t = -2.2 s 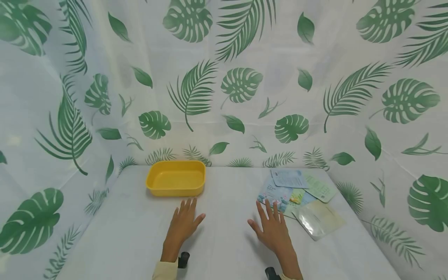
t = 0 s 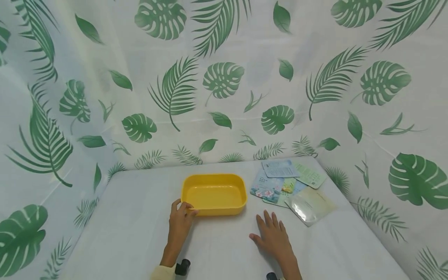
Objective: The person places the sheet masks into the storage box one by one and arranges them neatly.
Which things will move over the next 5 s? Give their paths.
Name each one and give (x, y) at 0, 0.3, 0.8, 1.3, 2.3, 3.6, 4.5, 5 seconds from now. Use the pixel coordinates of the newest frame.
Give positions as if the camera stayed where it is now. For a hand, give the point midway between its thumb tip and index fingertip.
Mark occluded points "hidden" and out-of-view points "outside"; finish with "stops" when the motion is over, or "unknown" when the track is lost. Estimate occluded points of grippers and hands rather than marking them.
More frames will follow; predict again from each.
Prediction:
blue floral sheet mask packet: (267, 187) (267, 187) (267, 187) (267, 187) (267, 187) (274, 190) (276, 193) (279, 194)
left hand: (203, 210) (209, 214) (205, 201) stops
right hand: (261, 227) (262, 227) (262, 227) (261, 227) (284, 203) (292, 199) (297, 202) (302, 201)

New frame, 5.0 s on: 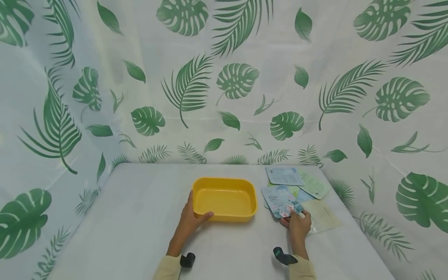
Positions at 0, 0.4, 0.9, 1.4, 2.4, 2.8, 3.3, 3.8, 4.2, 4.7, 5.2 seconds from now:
blue floral sheet mask packet: (281, 201) (283, 203) (284, 205) (288, 196) (247, 193) (237, 195) (231, 199) (226, 202) (223, 202) (220, 203) (218, 203)
right hand: (305, 210) (303, 210) (302, 208) (306, 198) (267, 186) (255, 186) (247, 188) (245, 193) (242, 195) (242, 198) (241, 201)

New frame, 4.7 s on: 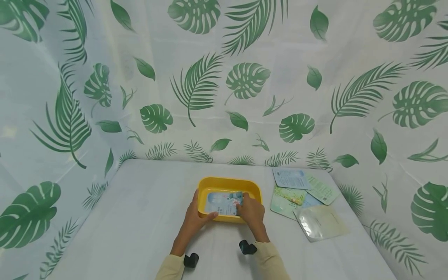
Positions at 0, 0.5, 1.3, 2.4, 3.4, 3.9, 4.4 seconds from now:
right hand: (247, 200) (247, 203) (247, 205) (245, 205) (248, 197) (252, 194) (299, 197)

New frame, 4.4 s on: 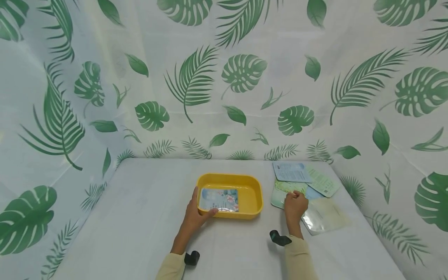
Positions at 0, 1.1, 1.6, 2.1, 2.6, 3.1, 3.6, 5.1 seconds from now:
green and yellow sheet mask packet: (290, 187) (290, 188) (290, 188) (291, 189) (292, 190) (293, 194) (302, 198) (316, 204)
right hand: (299, 192) (307, 198) (302, 199) (311, 200) (308, 196) (310, 196) (323, 205) (328, 211)

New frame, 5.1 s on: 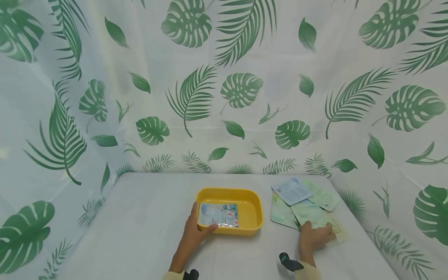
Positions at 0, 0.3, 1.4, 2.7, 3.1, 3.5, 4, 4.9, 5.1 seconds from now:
green and yellow sheet mask packet: (315, 217) (316, 217) (304, 198) (237, 206) (235, 209) (234, 209) (232, 213) (227, 214) (226, 214)
right hand: (328, 224) (330, 225) (319, 203) (255, 197) (256, 198) (254, 199) (252, 204) stops

